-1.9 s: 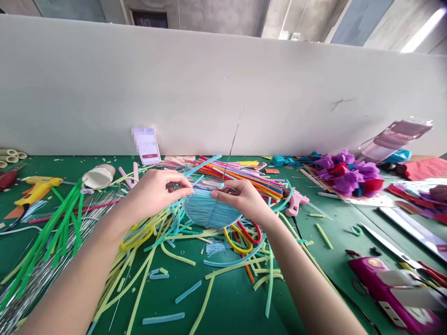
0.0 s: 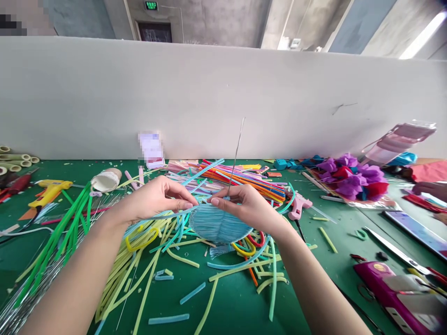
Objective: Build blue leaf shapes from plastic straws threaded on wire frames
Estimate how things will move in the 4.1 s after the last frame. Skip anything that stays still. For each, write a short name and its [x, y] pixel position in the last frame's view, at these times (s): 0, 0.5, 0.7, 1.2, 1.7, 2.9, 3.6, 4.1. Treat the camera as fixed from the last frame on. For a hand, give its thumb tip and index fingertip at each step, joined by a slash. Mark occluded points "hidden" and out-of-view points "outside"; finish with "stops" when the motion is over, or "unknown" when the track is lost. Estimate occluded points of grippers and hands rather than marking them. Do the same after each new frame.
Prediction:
blue straw leaf on wire frame: [219, 223] [219, 225] [220, 225] [220, 222] [184, 240] [167, 259] [162, 266] [161, 265]
scissors with red and yellow handles: [243, 243] [243, 243] [243, 243] [243, 243] [234, 229] [238, 224] [231, 234] [227, 232]
left hand: [195, 207]/[196, 207] [199, 214]/[198, 212] [202, 214]/[199, 213] [204, 201]/[202, 202] [174, 225]/[178, 213] [161, 226]/[169, 213] stops
right hand: [210, 201]/[210, 206] [207, 203]/[209, 207] [207, 203]/[208, 206] [211, 196]/[213, 201] [227, 211]/[221, 215] [239, 235]/[236, 216] [238, 242]/[226, 225] [229, 240]/[222, 225]

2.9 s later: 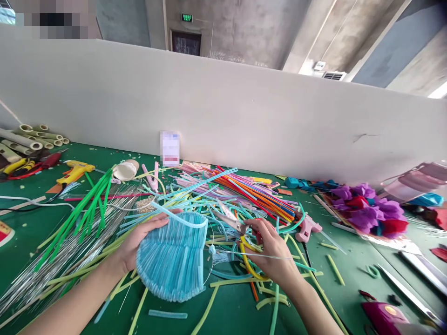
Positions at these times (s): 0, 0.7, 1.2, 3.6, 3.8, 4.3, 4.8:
blue straw leaf on wire frame: [172, 255] [168, 261] [167, 259] [166, 258] [164, 259] [160, 248] [152, 227]
scissors with red and yellow handles: [244, 234] [236, 244] [233, 241] [246, 235] [248, 236] [246, 225] [237, 231]
left hand: [171, 221]/[179, 211] [170, 220]/[180, 213] [169, 220]/[180, 213] [168, 222]/[178, 212] [168, 223]/[177, 212] [162, 220]/[174, 207] [155, 211]/[162, 198]
right hand: [244, 245]/[243, 227] [242, 252]/[233, 233] [233, 249]/[228, 232] [263, 210]/[256, 218] [251, 230]/[258, 229] [255, 234]/[255, 232] [248, 237]/[248, 229]

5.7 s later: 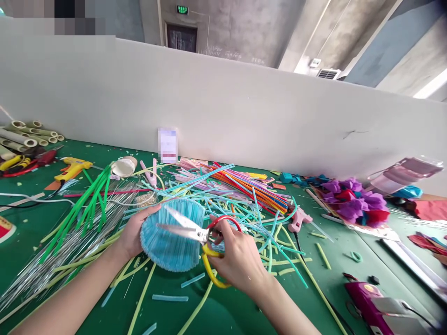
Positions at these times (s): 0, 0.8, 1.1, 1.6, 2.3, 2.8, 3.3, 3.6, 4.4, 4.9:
blue straw leaf on wire frame: [173, 237] [185, 208] [179, 206] [182, 208] [184, 210] [186, 212] [185, 212] [184, 212] [182, 209] [174, 201]
scissors with red and yellow handles: [207, 238] [226, 194] [229, 195] [231, 240] [229, 247] [229, 250] [229, 248] [229, 249] [227, 252] [237, 237]
left hand: [164, 207]/[176, 203] [188, 233]/[197, 221] [187, 228]/[191, 223] [189, 232]/[193, 226] [186, 227]/[186, 224] [187, 227]/[189, 224] [187, 226]/[185, 225] [186, 228]/[182, 226] [185, 224]/[186, 224] [182, 220]/[186, 208]
right hand: [212, 245]/[211, 232] [217, 199]/[222, 199] [230, 203]/[234, 194] [232, 246]/[237, 237] [227, 256]/[234, 242] [228, 260]/[235, 248] [227, 256]/[237, 248] [231, 256]/[238, 251] [239, 255]/[240, 256] [248, 242]/[244, 245]

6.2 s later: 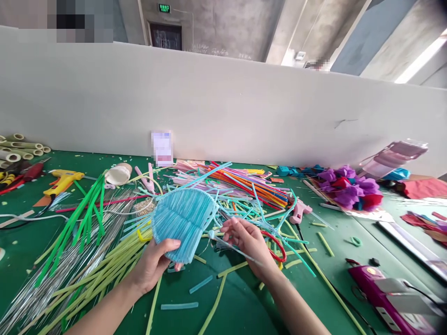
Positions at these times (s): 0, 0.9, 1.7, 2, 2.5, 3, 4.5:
blue straw leaf on wire frame: [183, 221] [190, 232] stops
left hand: [181, 241]/[181, 238] [192, 242]/[191, 222] [187, 233]/[189, 219] [185, 233]/[187, 218] [189, 237]/[193, 223] [189, 238]/[190, 219] [189, 237]/[189, 215]
right hand: [233, 219]/[224, 227] [225, 227]/[223, 236] [218, 230]/[216, 244] [225, 231]/[225, 222] [228, 230]/[225, 234] [215, 250]/[208, 240] [221, 241]/[221, 223]

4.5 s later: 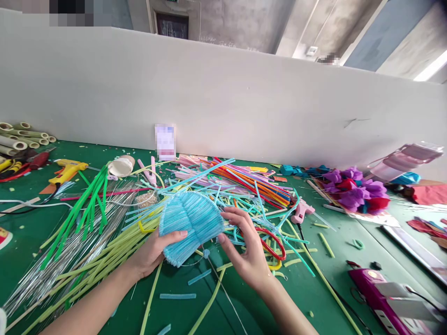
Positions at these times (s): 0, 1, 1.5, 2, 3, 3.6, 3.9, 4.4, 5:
blue straw leaf on wire frame: [191, 226] [195, 224] [197, 223] [196, 222] [192, 218] [193, 222] [192, 221] [198, 214] [199, 216]
left hand: [190, 230]/[190, 209] [192, 230]/[201, 225] [193, 231]/[200, 226] [191, 224]/[195, 219] [188, 221]/[185, 208] [190, 224]/[186, 212] [191, 223]/[192, 209] [197, 231]/[188, 212] [196, 232]/[183, 202]
right hand: [221, 236]/[222, 218] [197, 258]/[198, 261] [196, 256]/[198, 260] [202, 245]/[198, 245] [218, 229]/[220, 226] [216, 229]/[218, 230] [220, 225]/[222, 225] [214, 225]/[225, 229] [213, 226]/[218, 228]

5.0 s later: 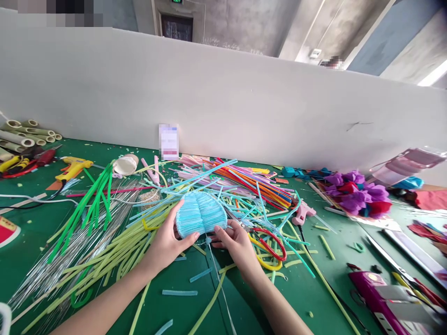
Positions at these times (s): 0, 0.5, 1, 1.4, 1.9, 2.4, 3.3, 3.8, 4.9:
blue straw leaf on wire frame: [201, 215] [202, 214] [203, 212] [196, 209] [192, 222] [192, 222] [218, 209] [221, 227] [225, 242]
left hand: [198, 231]/[186, 201] [195, 231]/[185, 201] [199, 232]/[185, 197] [187, 216]/[175, 194] [190, 220]/[185, 210] [190, 220]/[187, 211] [194, 220]/[198, 228] [197, 228]/[194, 240] [200, 234]/[196, 251]
right hand: [215, 225]/[220, 227] [213, 228]/[217, 226] [216, 225]/[218, 226] [222, 224]/[219, 232] [217, 230]/[217, 239] [219, 226]/[216, 240] [239, 217]/[237, 221] unknown

